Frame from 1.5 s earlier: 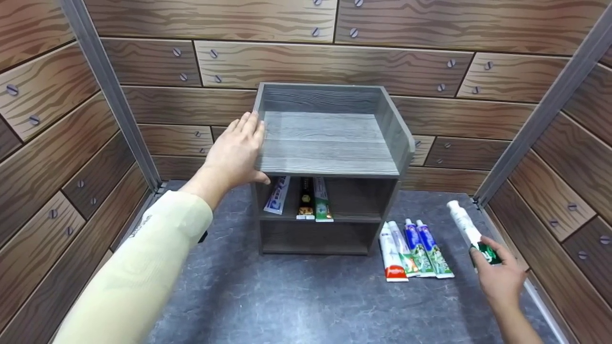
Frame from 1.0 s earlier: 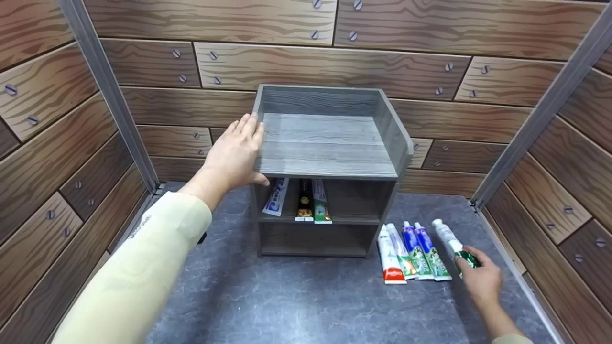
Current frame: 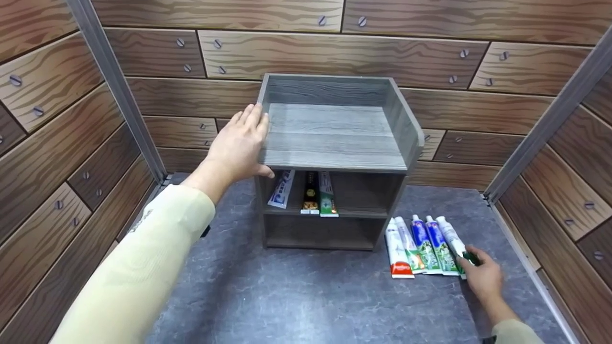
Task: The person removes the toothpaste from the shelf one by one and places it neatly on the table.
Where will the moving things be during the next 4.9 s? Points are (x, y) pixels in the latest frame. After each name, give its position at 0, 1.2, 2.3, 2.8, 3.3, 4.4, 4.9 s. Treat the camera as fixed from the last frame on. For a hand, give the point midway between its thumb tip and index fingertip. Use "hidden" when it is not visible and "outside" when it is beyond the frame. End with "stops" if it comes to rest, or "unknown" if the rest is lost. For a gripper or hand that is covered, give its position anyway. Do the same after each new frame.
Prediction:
right hand: (468, 255) (458, 242) (369, 212) (350, 202) (339, 196) stops

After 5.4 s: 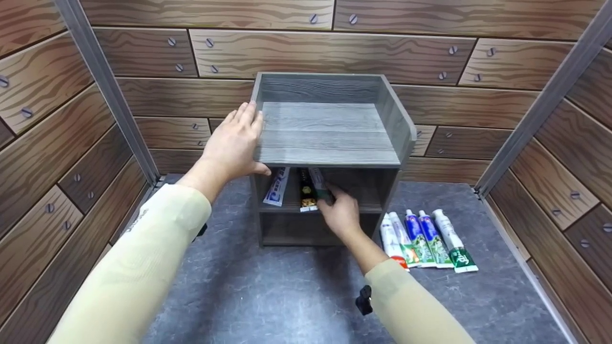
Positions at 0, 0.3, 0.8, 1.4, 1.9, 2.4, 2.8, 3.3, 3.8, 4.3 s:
white and light green toothpaste tube: (320, 186) (321, 187) (320, 186) (326, 189) (344, 199) (373, 208) (402, 206) (451, 200) (475, 201) (474, 219)
right hand: (331, 196) (331, 196) (333, 197) (341, 203) (359, 210) (389, 220) (419, 223) (463, 219) (485, 215) (485, 231)

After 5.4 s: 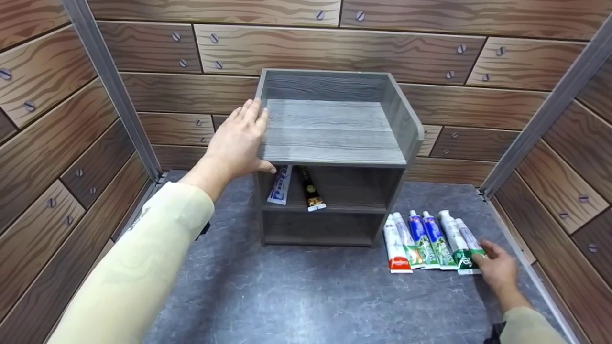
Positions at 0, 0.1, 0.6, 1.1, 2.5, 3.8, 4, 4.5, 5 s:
right hand: (482, 251) (482, 251) (481, 251) (483, 250) (399, 228) (324, 190) (320, 190) (315, 189) (313, 191)

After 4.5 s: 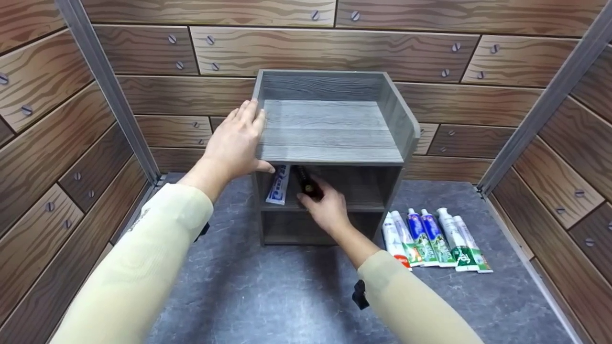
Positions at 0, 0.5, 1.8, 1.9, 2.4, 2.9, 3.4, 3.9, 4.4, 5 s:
black and gold toothpaste tube: (307, 184) (307, 185) (306, 185) (305, 185) (304, 184) (316, 186) (331, 195) (354, 202) (387, 209) (434, 210)
right hand: (314, 189) (311, 191) (312, 191) (312, 191) (316, 194) (327, 198) (344, 209) (369, 219) (399, 226) (446, 231)

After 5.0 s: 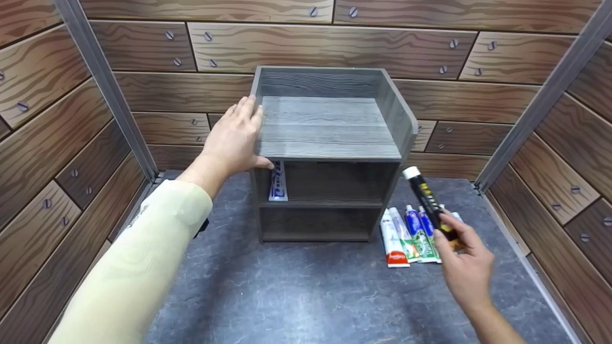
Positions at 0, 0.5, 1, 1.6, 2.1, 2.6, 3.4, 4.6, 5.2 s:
black and gold toothpaste tube: (431, 205) (475, 199) (486, 209) (487, 225) (483, 233) (481, 235) (480, 237) (484, 242) (484, 242)
right hand: (444, 226) (482, 213) (494, 220) (495, 235) (492, 243) (489, 247) (492, 243) (413, 219) (350, 205)

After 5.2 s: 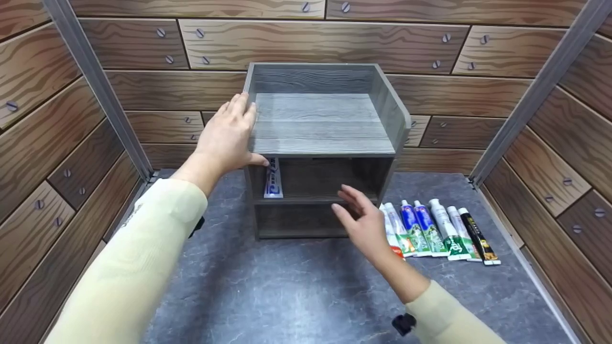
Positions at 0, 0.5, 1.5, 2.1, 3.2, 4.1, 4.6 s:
white toothpaste tube with blue lettering: (274, 178) (274, 178) (273, 177) (273, 179) (272, 176) (277, 175) (294, 179)
right hand: (345, 200) (316, 188) (285, 179) (277, 183) (282, 184) (289, 185) (308, 191)

